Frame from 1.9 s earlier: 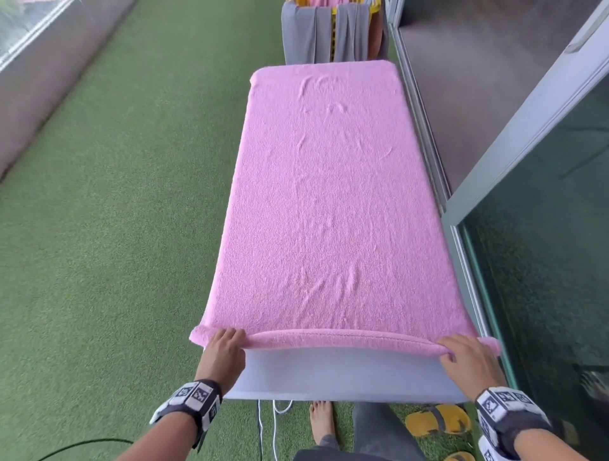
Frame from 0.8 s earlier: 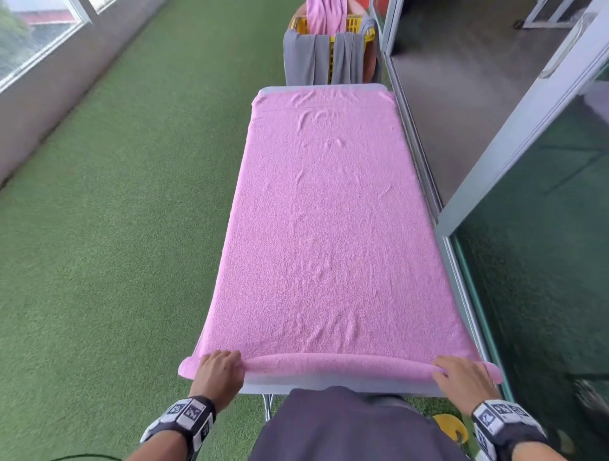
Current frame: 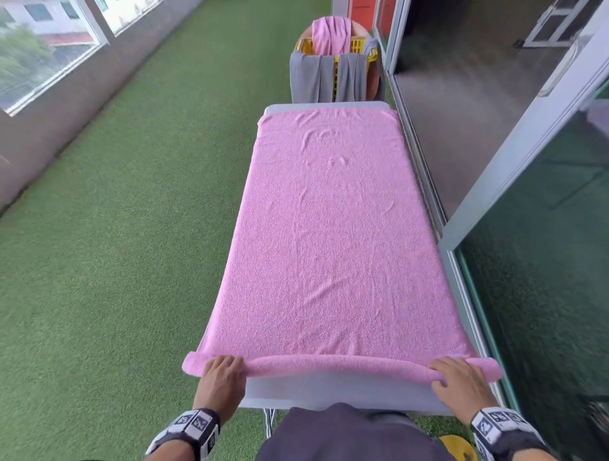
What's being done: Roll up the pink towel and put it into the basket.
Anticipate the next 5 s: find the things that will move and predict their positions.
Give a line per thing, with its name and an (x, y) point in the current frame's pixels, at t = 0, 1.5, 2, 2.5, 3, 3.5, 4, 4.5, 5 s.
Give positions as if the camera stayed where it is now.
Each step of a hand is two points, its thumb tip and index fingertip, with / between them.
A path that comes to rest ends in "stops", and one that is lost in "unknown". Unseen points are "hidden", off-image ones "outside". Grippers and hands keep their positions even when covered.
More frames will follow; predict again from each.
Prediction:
pink towel: (335, 238) (336, 248) (335, 251) (335, 245) (334, 247) (336, 250) (336, 254) (337, 261) (337, 266)
left hand: (240, 371)/(243, 380) (247, 401)/(251, 385) (249, 386)/(250, 376) (242, 362)/(252, 346) (248, 367)/(251, 352) (258, 373)/(257, 352) (255, 380)/(256, 351) (256, 372)/(257, 366) (254, 357)/(252, 358)
right hand: (435, 376)/(423, 367) (438, 394)/(427, 376) (437, 393)/(426, 376) (436, 357)/(426, 339) (424, 365)/(423, 342) (424, 373)/(419, 348) (424, 380)/(416, 353) (427, 377)/(416, 358) (422, 367)/(414, 355)

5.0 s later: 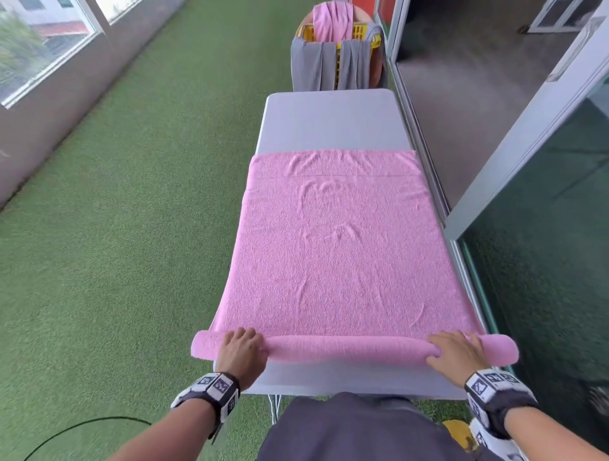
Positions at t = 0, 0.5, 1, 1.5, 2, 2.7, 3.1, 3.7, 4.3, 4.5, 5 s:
pink towel: (344, 255) (346, 260) (345, 267) (345, 282) (345, 273) (343, 275) (344, 271) (344, 270) (344, 266) (345, 274) (343, 273)
left hand: (263, 344)/(261, 345) (263, 336)/(268, 327) (261, 343)/(263, 333) (266, 358)/(268, 357) (272, 370)/(266, 350) (264, 350)/(268, 343) (270, 353)/(270, 350) (264, 331)/(274, 331) (262, 347)/(273, 333) (264, 346)/(273, 345) (266, 324)/(276, 321)
right hand: (430, 353)/(422, 342) (434, 347)/(424, 330) (434, 347)/(422, 325) (435, 359)/(423, 354) (435, 371)/(425, 348) (435, 351)/(423, 334) (435, 361)/(422, 338) (429, 330)/(426, 322) (426, 343)/(416, 320) (432, 344)/(418, 324) (428, 327)/(420, 331)

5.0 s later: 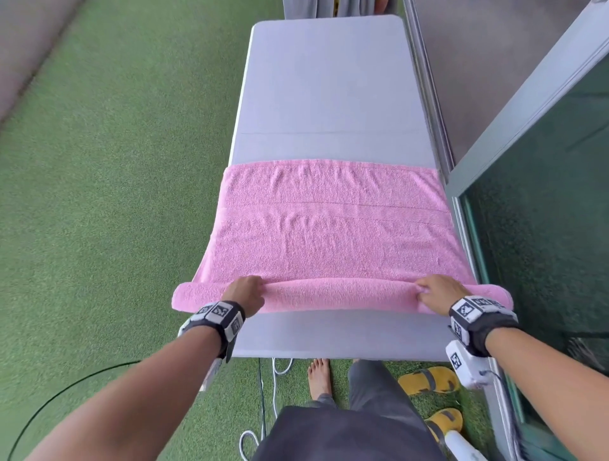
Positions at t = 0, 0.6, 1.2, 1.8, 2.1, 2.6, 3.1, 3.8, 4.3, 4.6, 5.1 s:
pink towel: (336, 240) (335, 235) (345, 263) (342, 252) (344, 249) (344, 256) (344, 265) (347, 267) (345, 247) (344, 241) (349, 286)
left hand: (254, 292)/(265, 289) (253, 303)/(265, 288) (269, 321)/(281, 317) (280, 327)/(278, 298) (282, 304)/(280, 292) (279, 294)/(274, 282) (276, 285)/(271, 269) (276, 290)/(262, 259) (265, 265)/(251, 241) (264, 259)/(248, 254) (345, 301)/(319, 297)
right hand: (423, 294)/(414, 299) (416, 295)/(407, 275) (443, 318)/(427, 300) (428, 323)/(424, 291) (419, 289)/(413, 271) (414, 288)/(408, 264) (421, 278)/(411, 258) (412, 286)/(414, 254) (412, 255)/(418, 222) (411, 256)/(429, 238) (359, 292)/(381, 284)

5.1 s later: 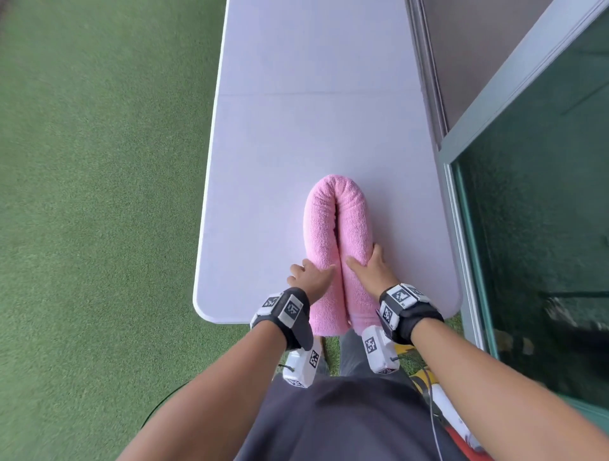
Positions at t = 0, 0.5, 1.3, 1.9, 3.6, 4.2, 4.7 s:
left hand: (335, 266)/(309, 264) (336, 325)/(333, 294) unknown
right hand: (348, 258)/(371, 250) (317, 285)/(373, 237) unknown

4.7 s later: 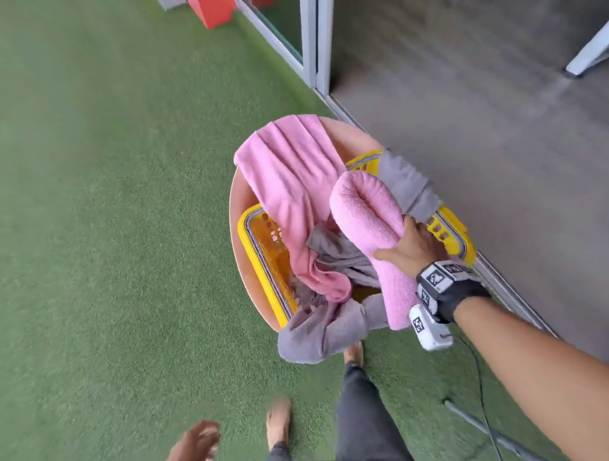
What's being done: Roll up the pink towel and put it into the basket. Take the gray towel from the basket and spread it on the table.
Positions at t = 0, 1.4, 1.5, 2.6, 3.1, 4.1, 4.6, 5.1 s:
gray towel: (324, 323) (325, 331) (325, 331) (181, 438) hidden outside outside outside

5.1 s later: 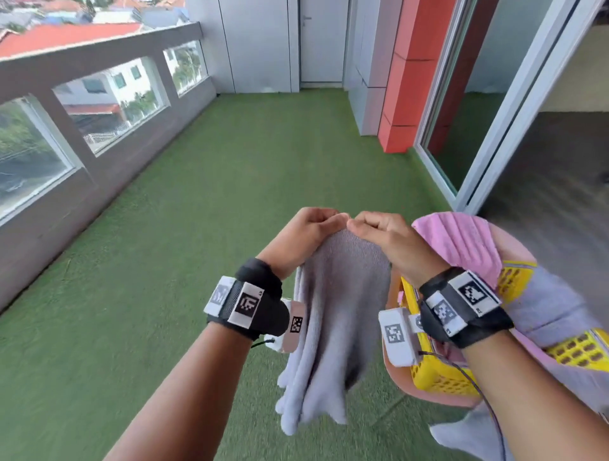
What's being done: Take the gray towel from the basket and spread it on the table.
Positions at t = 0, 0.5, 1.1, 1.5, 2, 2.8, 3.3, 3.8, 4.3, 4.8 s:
gray towel: (333, 318) (343, 375) (339, 367) (348, 344) (336, 343) (353, 326) (349, 335) (353, 332) (350, 317) (350, 308)
left hand: (350, 216)/(346, 235) (339, 298)/(333, 317) (350, 290)/(342, 315) (347, 282)/(353, 306) (366, 245)/(346, 268) (369, 238)/(359, 262) (377, 229)/(353, 253) (379, 223)/(356, 247) (346, 215)/(349, 232) (380, 221)/(367, 242)
right hand: (345, 224)/(345, 240) (371, 283)/(373, 302) (353, 286)/(347, 294) (381, 261)/(377, 272) (350, 262)/(345, 273) (394, 227)/(379, 233) (361, 240)/(355, 256) (376, 228)/(365, 236) (378, 242)/(380, 255) (417, 184)/(409, 190)

